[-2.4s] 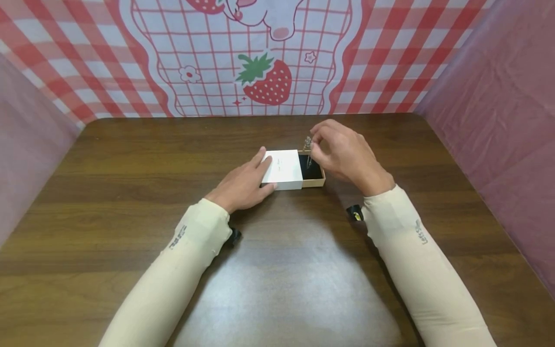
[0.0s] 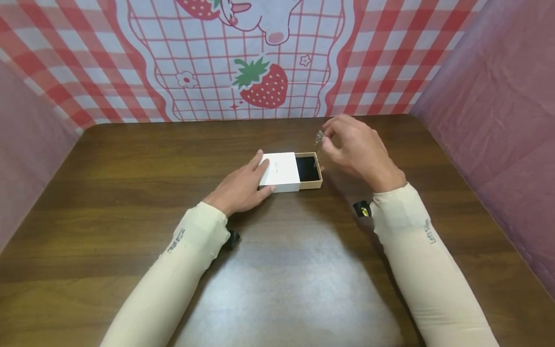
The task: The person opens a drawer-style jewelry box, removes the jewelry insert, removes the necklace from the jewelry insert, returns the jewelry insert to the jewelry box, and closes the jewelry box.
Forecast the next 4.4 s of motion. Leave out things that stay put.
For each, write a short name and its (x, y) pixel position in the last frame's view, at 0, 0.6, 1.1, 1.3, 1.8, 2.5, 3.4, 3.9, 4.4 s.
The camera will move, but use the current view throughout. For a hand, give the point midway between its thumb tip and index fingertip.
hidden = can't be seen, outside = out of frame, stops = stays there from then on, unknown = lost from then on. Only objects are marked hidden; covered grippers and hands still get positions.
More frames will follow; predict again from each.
silver necklace: (319, 140) (325, 137) (330, 137) (333, 138) (337, 139) (340, 140) (344, 142) (346, 144) (346, 147)
right hand: (331, 142) (336, 138) (340, 138) (343, 139) (348, 141) (350, 142) (353, 142) (356, 144) (356, 147)

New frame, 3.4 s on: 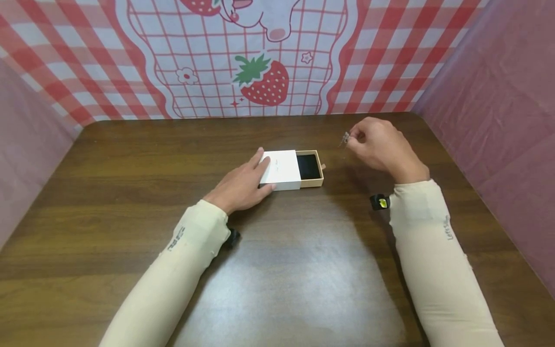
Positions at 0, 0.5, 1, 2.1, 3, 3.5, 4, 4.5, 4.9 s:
silver necklace: (345, 141) (348, 143) (348, 146) (347, 158) (347, 161) (347, 164) (347, 165) stops
right hand: (355, 141) (357, 143) (357, 147) (357, 156) (357, 159) stops

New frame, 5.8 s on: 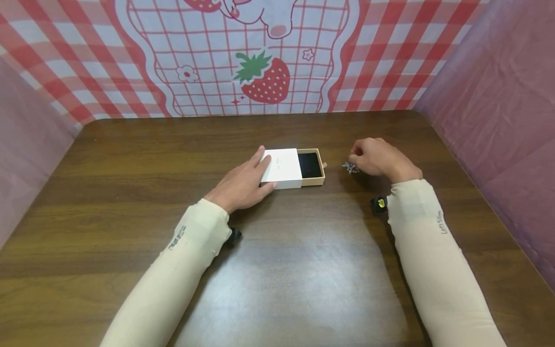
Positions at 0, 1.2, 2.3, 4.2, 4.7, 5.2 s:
right hand: (354, 159) (351, 158) (347, 158) (337, 160) (334, 162) (333, 163)

